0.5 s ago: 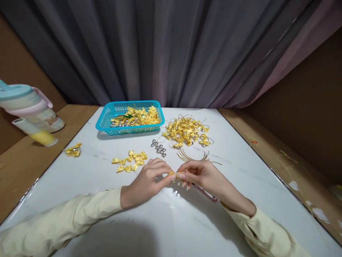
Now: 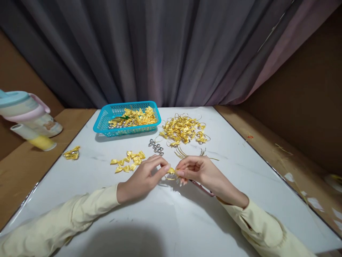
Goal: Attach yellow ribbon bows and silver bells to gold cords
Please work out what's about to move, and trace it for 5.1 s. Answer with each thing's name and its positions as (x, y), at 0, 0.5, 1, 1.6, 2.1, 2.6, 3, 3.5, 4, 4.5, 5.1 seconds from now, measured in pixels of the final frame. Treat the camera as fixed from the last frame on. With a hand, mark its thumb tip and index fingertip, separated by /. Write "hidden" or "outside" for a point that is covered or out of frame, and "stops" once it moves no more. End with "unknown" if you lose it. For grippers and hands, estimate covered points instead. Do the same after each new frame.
yellow ribbon bow with bell and gold cord loop: (171, 172) (171, 177) (170, 178) (169, 180) (172, 179) (170, 172) (169, 171) (168, 169) stops
left hand: (169, 166)/(168, 175) (171, 173)/(168, 183) (166, 171)/(166, 182) (168, 178)/(168, 185) (169, 179)/(168, 186) (167, 169)/(165, 179) (166, 168)/(165, 177) (166, 166)/(165, 176) stops
right hand: (174, 174)/(177, 172) (175, 178)/(176, 175) (174, 177)/(176, 175) (173, 179)/(174, 178) (176, 172)/(175, 173) (184, 163)/(179, 152) (172, 177)/(178, 186) (172, 178)/(176, 187) (171, 177)/(175, 187) (171, 176)/(172, 185) (170, 175)/(171, 184)

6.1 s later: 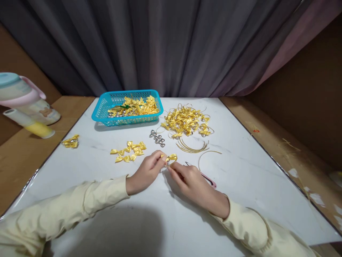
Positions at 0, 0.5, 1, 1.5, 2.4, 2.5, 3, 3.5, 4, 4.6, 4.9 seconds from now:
yellow ribbon bow with bell and gold cord loop: (169, 159) (171, 163) (170, 160) (171, 162) (173, 170) (173, 171) (173, 172) (173, 173) (175, 179) (170, 172) (170, 173)
sewing needle with thread: hidden hidden (177, 166) (179, 157) (191, 157) (199, 156) (234, 141) (238, 128) (198, 141) hidden hidden
left hand: (166, 157)/(164, 165) (168, 164)/(166, 171) (165, 159)/(164, 166) (167, 163)/(165, 169) (169, 169)/(166, 176) (169, 170)/(166, 176) (169, 170)/(166, 177) (170, 171)/(167, 177) (171, 177)/(167, 183) (169, 171)/(166, 178) (169, 174)/(168, 179)
right hand: (171, 169)/(173, 178) (173, 173)/(171, 178) (176, 168)/(181, 174) (181, 168)/(174, 161) (191, 162)/(189, 163) (197, 159)/(199, 161) (242, 137)/(272, 142) (250, 126)/(276, 123) (199, 139)/(199, 134) (173, 174)/(173, 173) (175, 175)/(175, 173)

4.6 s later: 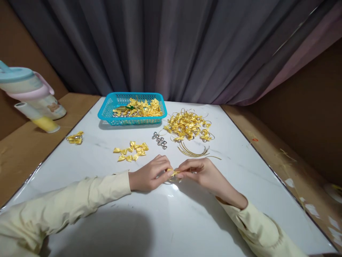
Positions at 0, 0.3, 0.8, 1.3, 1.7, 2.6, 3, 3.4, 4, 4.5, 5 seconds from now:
yellow ribbon bow with bell and gold cord loop: (173, 173) (173, 174) (174, 172) (175, 168) (174, 165) (175, 162) (176, 163) (176, 162) (173, 159) (174, 170) (175, 178)
left hand: (172, 172)/(169, 179) (172, 176)/(170, 181) (172, 173)/(169, 179) (171, 169)/(169, 175) (171, 164)/(169, 171) (173, 163)/(174, 170) (174, 165)/(174, 171) (174, 165)/(174, 170) (172, 162)/(172, 167) (175, 173)/(178, 175) (178, 178)/(177, 184)
right hand: (176, 175)/(176, 174) (178, 177)/(177, 175) (177, 175)/(177, 172) (186, 160)/(182, 157) (237, 136)/(229, 121) (177, 169)/(178, 178) (178, 169)/(178, 180) (177, 169)/(176, 178) (179, 167)/(183, 162) (180, 165)/(180, 161) (180, 171)/(180, 177)

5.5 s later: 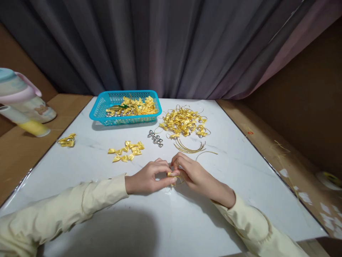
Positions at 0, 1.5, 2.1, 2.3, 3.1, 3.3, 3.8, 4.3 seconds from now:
yellow ribbon bow with bell and gold cord loop: (172, 176) (172, 169) (174, 172) (172, 168) (175, 175) (172, 165) (169, 158) (168, 157)
left hand: (174, 179)/(173, 181) (172, 171)/(167, 177) (172, 174)/(169, 180) (171, 170)/(165, 175) (172, 178)/(170, 183) (171, 167)/(169, 173) (170, 160)/(169, 167) (169, 159)/(167, 166)
right hand: (175, 171)/(176, 174) (173, 173)/(179, 182) (176, 167)/(185, 172) (179, 177)/(188, 180) (176, 166)/(185, 172) (178, 167)/(184, 174) (181, 156)/(183, 164) (171, 170)/(171, 165)

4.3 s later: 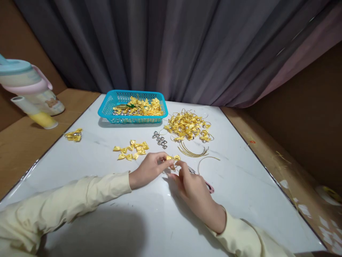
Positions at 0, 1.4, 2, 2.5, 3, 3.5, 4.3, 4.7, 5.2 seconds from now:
yellow ribbon bow with bell and gold cord loop: (173, 159) (177, 165) (173, 163) (174, 165) (177, 179) (178, 185) (177, 184) (177, 182) (176, 179)
left hand: (174, 161)/(172, 168) (177, 162)/(172, 171) (174, 160)/(171, 169) (175, 164)/(172, 172) (178, 176)/(176, 183) (181, 183)/(175, 191) (182, 180)/(173, 188) (181, 178)/(174, 187) (182, 176)/(173, 185)
right hand: (175, 172)/(175, 167) (175, 173)/(173, 174) (175, 172)/(178, 171) (174, 172)/(179, 172) (179, 169)/(178, 162) (182, 165)/(186, 160) (197, 157)/(192, 149) (185, 187)/(175, 169) (186, 183)/(180, 176)

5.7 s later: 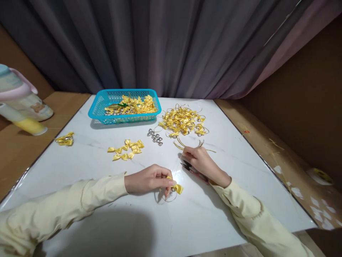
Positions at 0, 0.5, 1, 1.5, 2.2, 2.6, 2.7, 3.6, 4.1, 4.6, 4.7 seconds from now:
yellow ribbon bow with bell and gold cord loop: (174, 188) (174, 186) (174, 186) (174, 190) (172, 185) (169, 182) (169, 181) (166, 166) stops
pink thread snips: (192, 171) (192, 171) (192, 171) (192, 171) (192, 171) (192, 171) (192, 171) (191, 169) (206, 165) (177, 170) (176, 170)
left hand: (178, 182)/(169, 191) (180, 183)/(170, 193) (175, 184)/(167, 192) (175, 188)/(167, 196) (177, 174)/(170, 184) (176, 170)/(173, 179) (176, 170)/(172, 173) (169, 153)/(180, 157) (167, 150)/(178, 149) (169, 154)/(179, 148) (169, 154)/(179, 148)
right hand: (188, 156)/(186, 161) (187, 154)/(188, 157) (190, 147)/(198, 153) (187, 156)/(194, 156) (186, 146)/(192, 155) (188, 142)/(192, 153) (188, 141)/(189, 151) (194, 169)/(194, 170) (210, 167)/(209, 172) (176, 169)/(179, 178) (174, 168)/(177, 179)

